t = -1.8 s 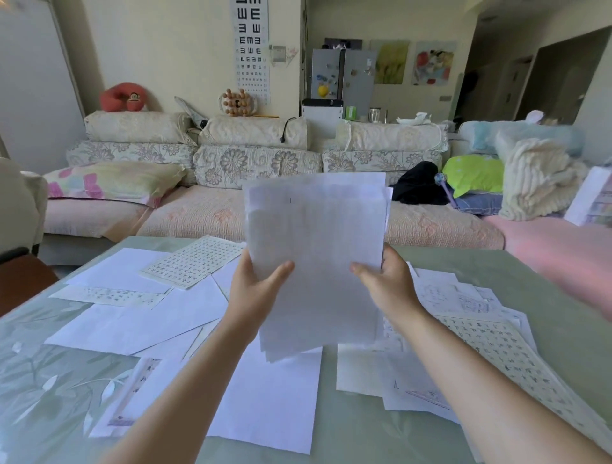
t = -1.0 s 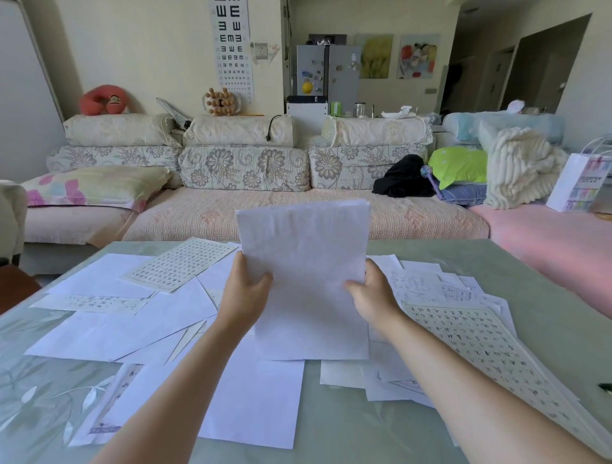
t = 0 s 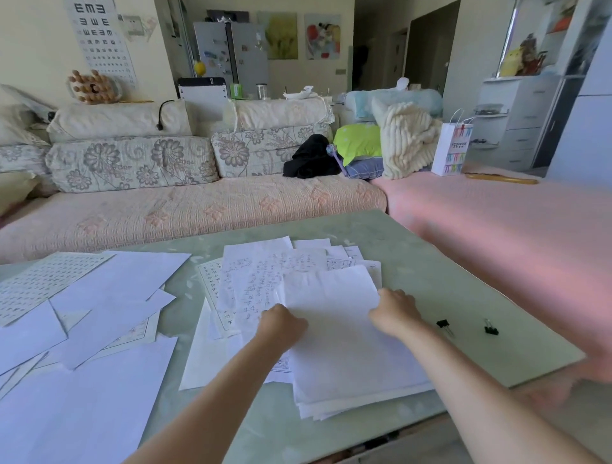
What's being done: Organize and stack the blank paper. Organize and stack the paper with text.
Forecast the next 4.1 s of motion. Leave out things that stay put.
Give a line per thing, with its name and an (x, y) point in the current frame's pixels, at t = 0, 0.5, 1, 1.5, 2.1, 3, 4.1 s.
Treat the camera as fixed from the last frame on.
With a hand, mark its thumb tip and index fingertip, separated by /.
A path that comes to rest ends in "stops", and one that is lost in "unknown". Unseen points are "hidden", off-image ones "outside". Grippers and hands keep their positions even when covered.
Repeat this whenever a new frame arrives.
stack of blank white paper: (346, 335) (338, 317) stops
handwritten sheet with character grid sheet: (222, 292) (222, 292) (223, 284) (233, 280) (188, 277) (144, 351) (133, 389)
plain white sheet: (110, 325) (110, 325) (110, 325) (110, 325) (110, 325) hidden (53, 337)
left hand: (296, 323)/(286, 322) (247, 303)/(237, 290) (215, 286)/(204, 280) (230, 280)/(221, 286) (162, 291)/(158, 280) (80, 347)/(99, 344) (95, 364)/(94, 374)
right hand: (381, 311)/(381, 301) (298, 299)/(290, 286) (230, 309)/(254, 288) (242, 299)/(243, 289) (229, 299)/(241, 283) (184, 339)/(189, 332) (171, 301)/(165, 323)

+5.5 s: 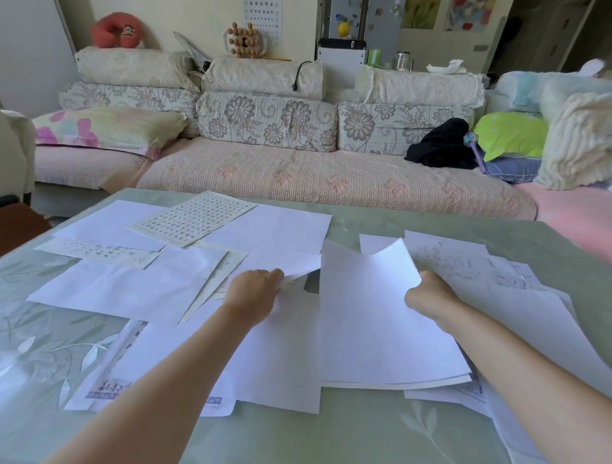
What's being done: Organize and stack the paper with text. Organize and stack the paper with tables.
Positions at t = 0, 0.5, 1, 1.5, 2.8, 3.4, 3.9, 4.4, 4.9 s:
handwritten sheet with character grid sheet: (382, 386) (375, 399) hidden hidden hidden hidden hidden hidden hidden
plain white sheet: (378, 320) (369, 357) (369, 357) (369, 357) hidden hidden hidden hidden hidden
white sheet with writing on one side: (282, 265) (270, 246) (326, 285) (366, 312) (365, 338) stops
cream character grid sheet: (193, 218) (193, 218) (193, 218) (193, 218) (197, 215) (259, 235) (277, 245) hidden hidden
worksheet with red characters: (277, 230) (277, 230) (277, 230) (277, 230) (283, 219) (272, 256) (265, 260) (329, 202) (363, 318)
left hand: (276, 282)/(274, 276) (230, 263)/(228, 277) (283, 318)/(293, 311) (342, 329)/(342, 297) (183, 236)/(187, 238) (250, 255)/(258, 259) (245, 261)/(246, 264) (270, 209)/(218, 196) (310, 307)/(298, 277)
right hand: (416, 299)/(412, 291) (341, 310)/(326, 286) (349, 284)/(350, 291) (404, 311)/(404, 278) (264, 234)/(272, 223) (303, 255)/(289, 227) (301, 260)/(288, 257) (380, 213)/(380, 219) (411, 308)/(412, 305)

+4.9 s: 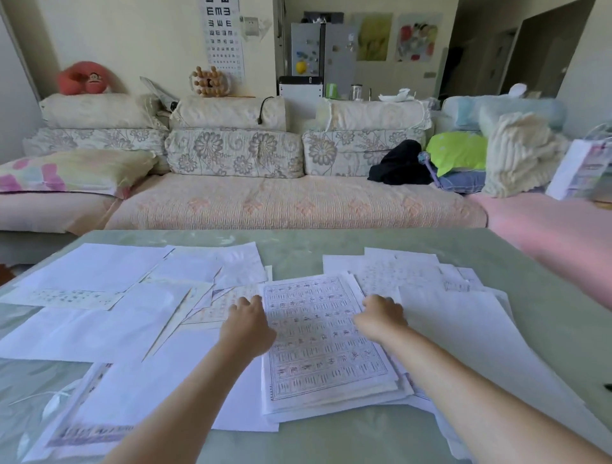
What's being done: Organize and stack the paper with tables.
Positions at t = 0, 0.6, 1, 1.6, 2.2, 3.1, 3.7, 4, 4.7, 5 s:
white sheet with writing on one side: (339, 402) (323, 423) hidden hidden hidden hidden hidden hidden hidden hidden
worksheet with red characters: (320, 335) (315, 347) (376, 318) (406, 322) (364, 327) (337, 419) (337, 419) (337, 419) (337, 419) hidden
handwritten text sheets: (387, 276) (387, 276) (387, 276) (326, 278) (278, 283) (225, 271) (308, 317) (314, 305) (322, 332) (316, 341)
left hand: (272, 329)/(259, 302) (288, 333)/(259, 307) (291, 310)/(289, 303) (345, 297)/(335, 298) (267, 290)/(268, 281) (185, 301)/(196, 299) (247, 314)/(252, 307) (247, 301)/(251, 316) (260, 330)/(269, 322) (291, 358)/(267, 313)
right hand: (365, 320)/(366, 317) (349, 331)/(354, 319) (409, 297)/(402, 290) (431, 311)/(433, 298) (395, 307)/(386, 293) (320, 289)/(311, 298) (346, 318)/(349, 310) (348, 311)/(348, 302) (343, 323)/(354, 308) (339, 326)/(348, 318)

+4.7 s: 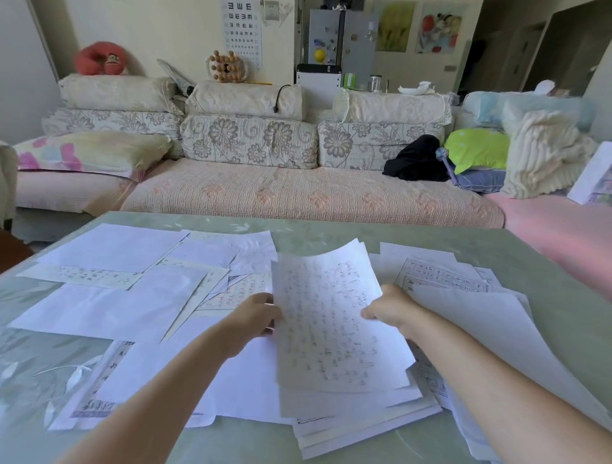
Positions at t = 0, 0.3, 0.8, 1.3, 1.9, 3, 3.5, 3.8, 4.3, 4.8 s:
handwritten text sheets: (335, 323) (330, 333) (320, 305) (335, 230) (329, 271) (445, 307) (511, 375) (512, 375) (521, 374) (564, 388)
left hand: (278, 317)/(286, 310) (307, 347)/(284, 302) (287, 290)/(247, 274) (298, 221)/(280, 205) (285, 159)/(276, 157) (382, 289)/(392, 288) (453, 348)/(436, 339) (469, 339)/(455, 333) (471, 333)/(459, 330) (505, 329)/(506, 316)
right hand: (359, 316)/(371, 302) (356, 318)/(364, 311) (353, 303)/(354, 288) (369, 247)/(381, 219) (370, 266)/(367, 239) (478, 300)/(472, 276) (546, 355)/(553, 356) (550, 361)/(555, 357) (559, 371)/(555, 362) (537, 350)/(530, 313)

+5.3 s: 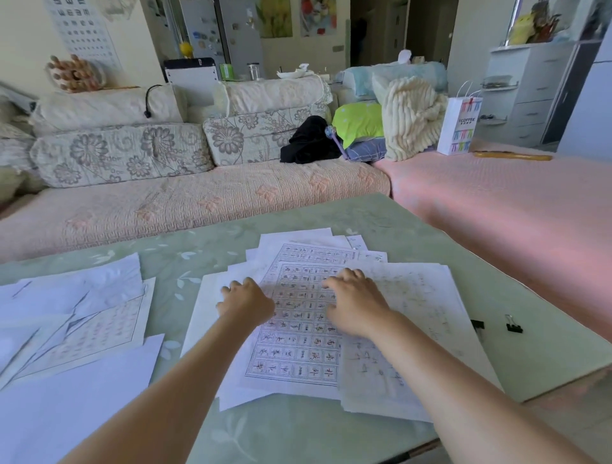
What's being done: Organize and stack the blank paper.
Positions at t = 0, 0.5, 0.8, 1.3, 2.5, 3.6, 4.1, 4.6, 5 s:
worksheets with printed tables: (296, 325) (296, 325) (250, 288) (278, 311) (214, 377) (284, 323) (283, 317) (230, 333) (147, 330)
plain white sheet: (239, 387) (239, 387) (239, 387) (192, 413) outside hidden hidden hidden hidden
off-white sheet: (203, 311) (203, 311) (203, 311) (203, 311) (203, 311) (203, 311) (202, 341) (186, 420) (240, 376)
left hand: (262, 302)/(249, 288) (284, 300)/(278, 293) (216, 285)/(212, 280) (212, 321)/(195, 304) (171, 320)/(168, 305) (235, 293)/(211, 264) (227, 281)/(218, 273) (212, 301)/(200, 296) (117, 314)/(109, 303)
right hand: (328, 302)/(323, 281) (281, 303)/(288, 276) (288, 292)/(307, 256) (306, 291)/(306, 280) (230, 321)/(244, 315) (316, 291)/(312, 289) (312, 287)/(308, 285) (267, 299)/(261, 297) (202, 299)/(227, 282)

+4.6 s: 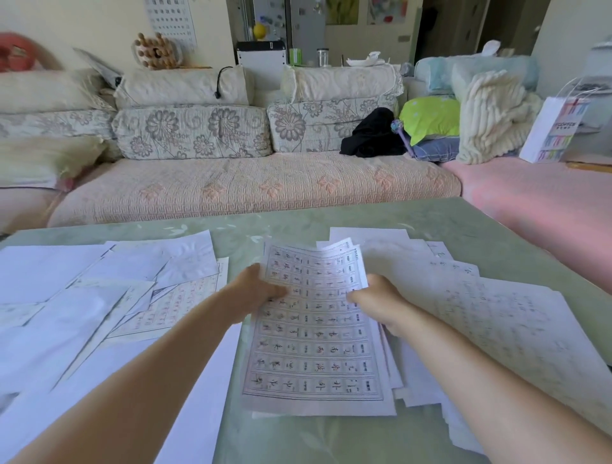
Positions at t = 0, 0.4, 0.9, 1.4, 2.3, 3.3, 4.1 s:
worksheets with printed tables: (314, 330) (238, 314) (204, 361) (207, 339) stops
off-white sheet: (268, 413) (328, 379) (292, 397) (284, 414) hidden hidden hidden
bunch of thin blank sheets: (397, 268) (397, 268) (397, 268) (397, 268) (396, 305) (208, 348) (117, 407)
left hand: (296, 292)/(276, 283) (208, 292)/(198, 279) (174, 322)/(164, 298) (310, 281)/(304, 262) (326, 264)/(324, 270) (197, 302)/(173, 292) (127, 297)/(129, 312)
right hand: (351, 299)/(345, 296) (289, 290)/(308, 274) (296, 307)/(293, 290) (383, 273)/(381, 256) (386, 264)/(389, 259) (296, 288)/(316, 271) (343, 271)/(344, 281)

